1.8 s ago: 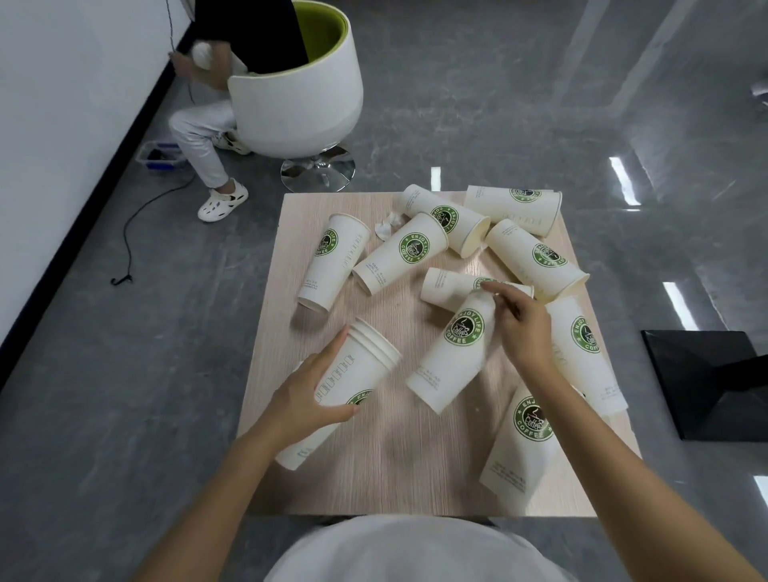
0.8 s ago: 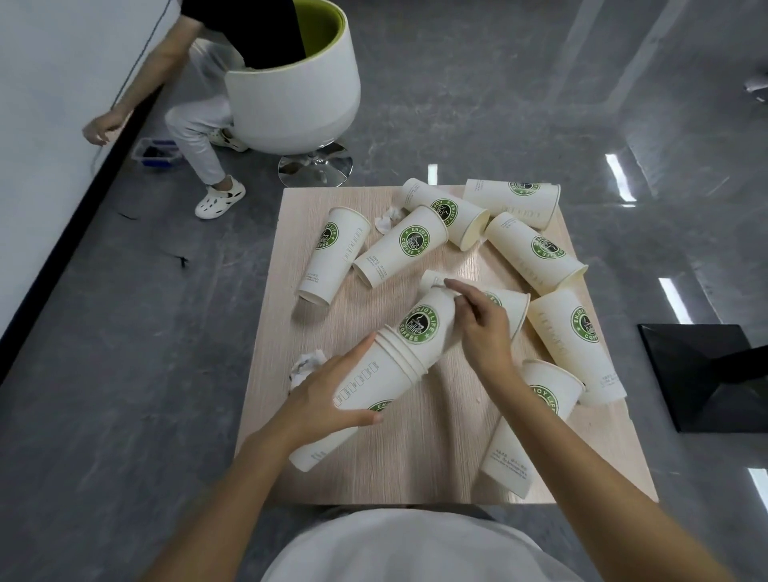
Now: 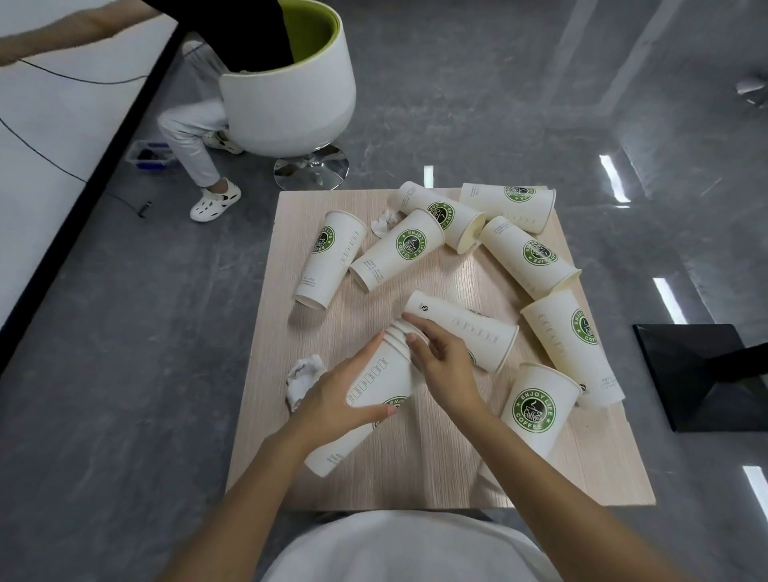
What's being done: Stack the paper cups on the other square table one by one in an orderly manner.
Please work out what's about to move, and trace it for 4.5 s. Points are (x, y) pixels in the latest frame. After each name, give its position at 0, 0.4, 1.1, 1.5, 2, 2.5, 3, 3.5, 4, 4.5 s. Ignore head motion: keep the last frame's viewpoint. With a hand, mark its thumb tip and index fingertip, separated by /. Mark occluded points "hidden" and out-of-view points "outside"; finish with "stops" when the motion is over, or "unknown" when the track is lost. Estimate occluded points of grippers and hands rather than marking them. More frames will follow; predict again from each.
stack of white paper cups: (366, 398) (372, 394) (377, 394) (361, 395) (352, 392) (364, 392) (372, 393) (394, 389) (406, 393) (384, 388)
white paper cup with green logo: (463, 330) (463, 330) (455, 344) (448, 340) (436, 329) (408, 340) (422, 338) hidden hidden hidden
left hand: (395, 408)/(379, 332) (402, 405)/(387, 333) (401, 405)/(387, 328) (381, 405)/(365, 330) (374, 412)/(363, 326) (386, 409)/(375, 328) (400, 400)/(389, 323) (419, 408)/(409, 322) (427, 411)/(420, 327) (404, 402)/(394, 322)
right hand: (408, 336)/(402, 316) (438, 325)/(432, 306) (484, 355)/(498, 334) (489, 345)/(493, 314) (486, 300)/(468, 272) (426, 326)/(417, 298) (423, 333)/(418, 310) (500, 330)/(488, 314) (531, 359)/(524, 350) (520, 350)/(506, 338)

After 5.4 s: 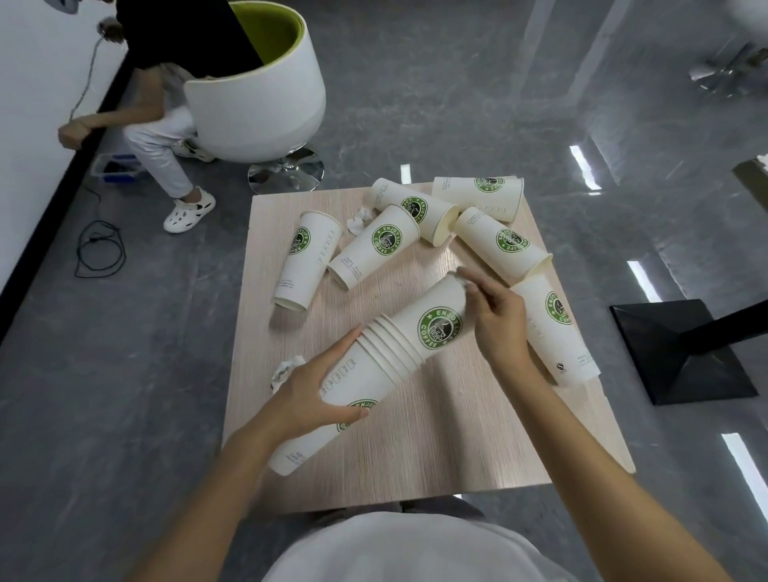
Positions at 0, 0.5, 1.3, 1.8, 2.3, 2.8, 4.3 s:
stack of white paper cups: (346, 394) (353, 388) (334, 362) (316, 343) (307, 325) (301, 327) (307, 340)
white paper cup with green logo: (432, 323) (408, 316) (367, 280) hidden hidden hidden hidden
white paper cup with green logo: (306, 260) (306, 260) (306, 260) (306, 260) (306, 260) (303, 255) (349, 264)
left hand: (367, 413)/(361, 326) (375, 408)/(362, 322) (366, 374)/(344, 292) (339, 352)/(316, 280) (327, 338)/(307, 265) (323, 337)/(301, 273) (336, 350)/(311, 276)
right hand: (468, 287)/(455, 271) (413, 321)/(404, 295) (379, 286)/(370, 274) (357, 230)/(346, 224) (321, 212)/(316, 204) (320, 213)/(309, 207) (356, 261)/(340, 249)

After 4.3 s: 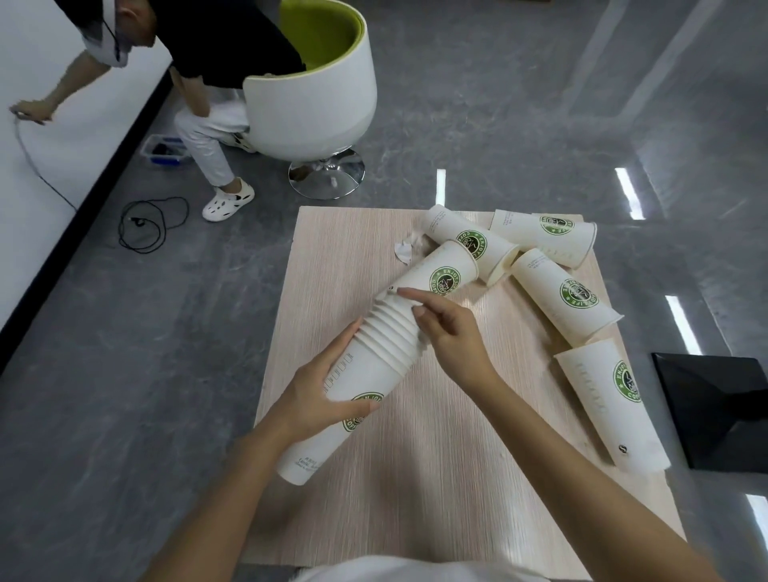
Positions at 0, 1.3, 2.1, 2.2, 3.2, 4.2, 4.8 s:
stack of white paper cups: (352, 390) (365, 377) (357, 371) (358, 374) (362, 394) (374, 392) (385, 369)
white paper cup with green logo: (432, 280) (414, 267) (404, 278) (401, 282) (426, 303) (427, 311) hidden
left hand: (381, 406)/(363, 318) (390, 376)/(372, 306) (383, 375)/(364, 304) (383, 379)/(366, 306) (391, 402)/(376, 321) (404, 403)/(392, 319) (410, 384)/(396, 302)
right hand: (413, 308)/(398, 293) (462, 254)/(450, 245) (443, 263)/(441, 243) (443, 267)/(438, 247) (467, 284)/(446, 261) (438, 316)/(423, 299) (492, 271)/(486, 253)

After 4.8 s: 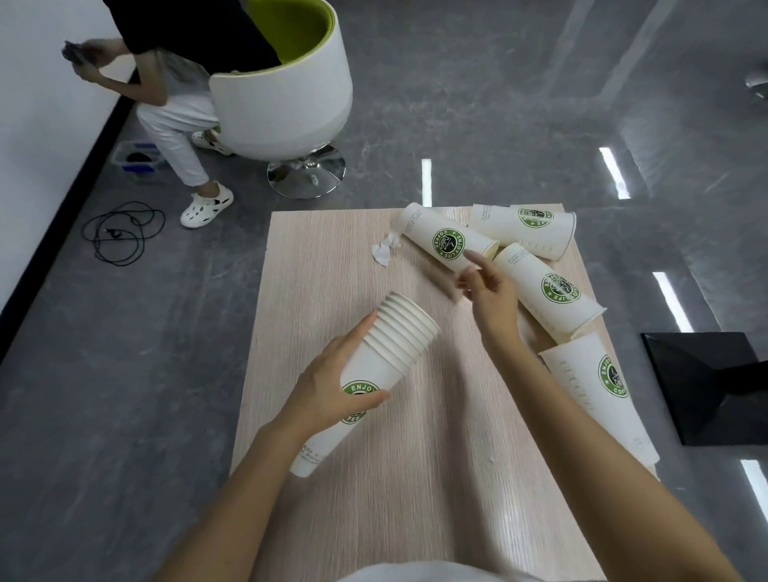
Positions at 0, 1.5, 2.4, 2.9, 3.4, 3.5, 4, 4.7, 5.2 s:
stack of white paper cups: (362, 383) (337, 386) (351, 390) (365, 393) (404, 400) (410, 401) (414, 411) (406, 426) (389, 444)
white paper cup with green logo: (446, 241) (442, 281) (407, 302) (418, 310) hidden hidden hidden hidden hidden
white paper cup with green logo: (601, 396) (601, 396) (601, 396) (601, 396) (601, 396) (601, 396) (603, 406) (570, 425) (543, 338)
left hand: (389, 395)/(369, 311) (364, 396)/(342, 313) (382, 403)/(360, 316) (407, 398)/(389, 309) (437, 406)/(429, 318) (443, 408)/(436, 321) (447, 416)/(443, 327) (443, 435)/(434, 339) (426, 458)/(418, 354)
right hand: (469, 271)/(462, 253) (490, 251)/(475, 228) (405, 310)/(394, 289) (420, 313)/(411, 294) (536, 311)/(531, 291) (564, 322)/(559, 300) (551, 370)/(579, 335) (530, 392)/(576, 350) (553, 306)/(608, 286)

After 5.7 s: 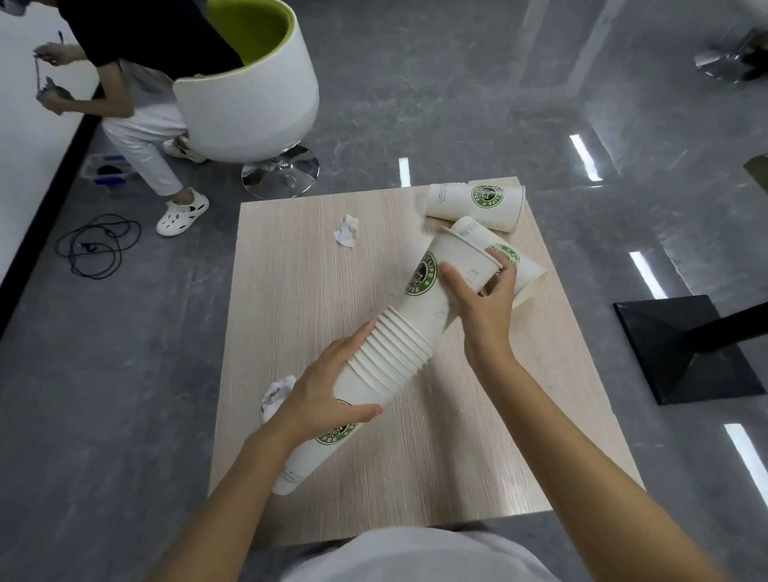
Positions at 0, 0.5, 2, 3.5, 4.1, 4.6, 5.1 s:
stack of white paper cups: (350, 398) (352, 391) (380, 369) (362, 377) (364, 381) (378, 355) (397, 320)
white paper cup with green logo: (438, 288) (417, 292) hidden hidden hidden hidden hidden
white paper cup with green logo: (503, 256) (503, 256) (497, 258) (424, 291) (425, 292) (434, 270) hidden
left hand: (385, 410)/(372, 320) (389, 397)/(368, 308) (413, 369)/(396, 288) (399, 381)/(385, 295) (408, 379)/(387, 293) (422, 357)/(400, 272) (433, 322)/(415, 248)
right hand: (440, 268)/(482, 251) (424, 289)/(445, 255) (529, 282)/(548, 263) (453, 281)/(431, 256) (418, 302)/(411, 278) (431, 277)/(425, 258) (508, 220)/(495, 211)

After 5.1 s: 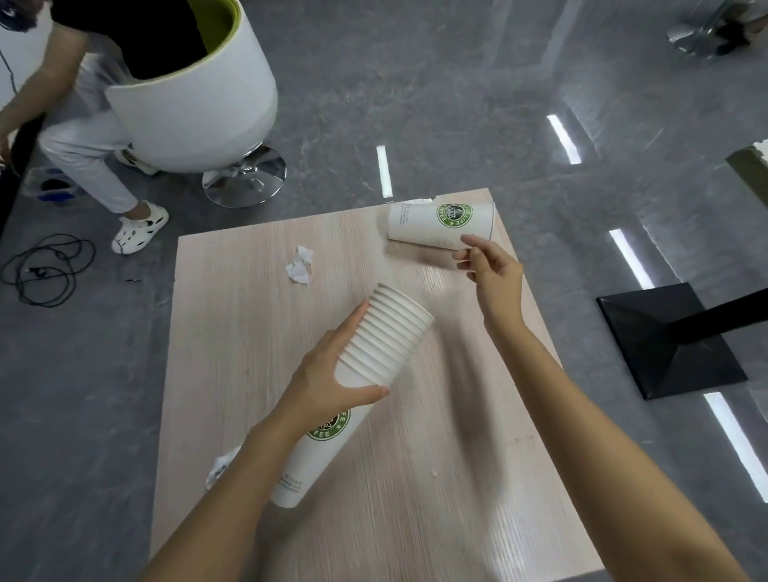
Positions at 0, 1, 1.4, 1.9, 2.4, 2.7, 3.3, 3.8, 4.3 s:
stack of white paper cups: (349, 392) (359, 351) (342, 369) (339, 399) (332, 420) (320, 428) (230, 373) (180, 268) (174, 265)
white paper cup with green logo: (440, 224) (440, 228) (442, 235) (402, 283) (387, 303) (366, 301) hidden hidden hidden
left hand: (391, 392)/(367, 300) (397, 351)/(378, 271) (380, 368)/(357, 282) (378, 400)/(355, 303) (376, 417)/(345, 319) (364, 421)/(319, 322) (261, 361)/(180, 282) (225, 301)/(147, 232) (225, 302)/(139, 240)
right hand: (476, 254)/(461, 243) (487, 232)/(491, 205) (498, 223)/(495, 195) (437, 280)/(409, 251) (391, 312)/(378, 288) (362, 335)/(368, 287) (215, 342)/(261, 231) (174, 271)/(192, 170) (172, 280)/(183, 180)

